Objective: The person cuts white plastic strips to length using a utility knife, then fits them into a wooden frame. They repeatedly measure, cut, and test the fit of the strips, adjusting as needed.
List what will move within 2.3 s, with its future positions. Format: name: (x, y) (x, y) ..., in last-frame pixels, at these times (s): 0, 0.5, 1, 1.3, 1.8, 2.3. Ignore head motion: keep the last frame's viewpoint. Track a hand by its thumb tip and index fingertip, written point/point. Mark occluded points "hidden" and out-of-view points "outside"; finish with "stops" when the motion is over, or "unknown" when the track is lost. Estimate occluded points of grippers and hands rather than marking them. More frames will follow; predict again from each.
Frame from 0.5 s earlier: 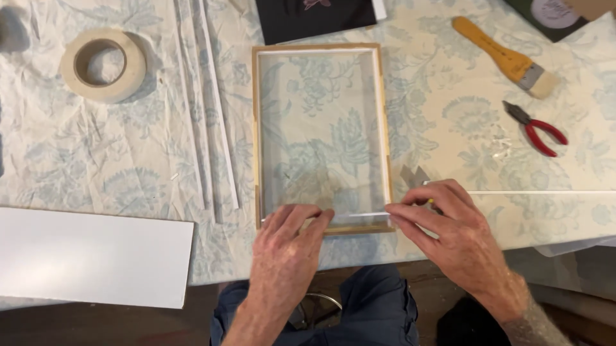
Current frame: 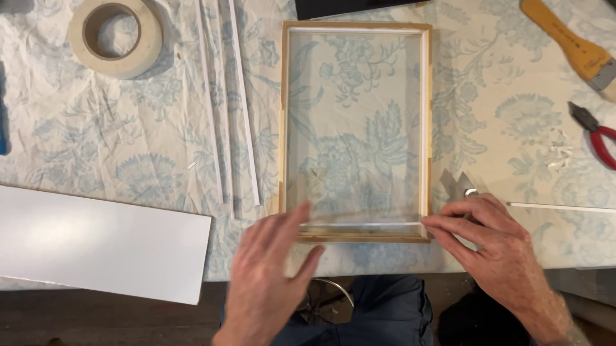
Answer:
left hand: (324, 247)/(309, 203) (305, 245)/(306, 203) (306, 239)/(315, 218) (308, 237)/(317, 222) (310, 242)/(315, 237) (300, 241)/(312, 233)
right hand: (430, 227)/(423, 218) (418, 231)/(409, 220) (439, 231)/(424, 223) (410, 247)/(408, 236) (402, 249)/(406, 242) (381, 247)/(376, 240)

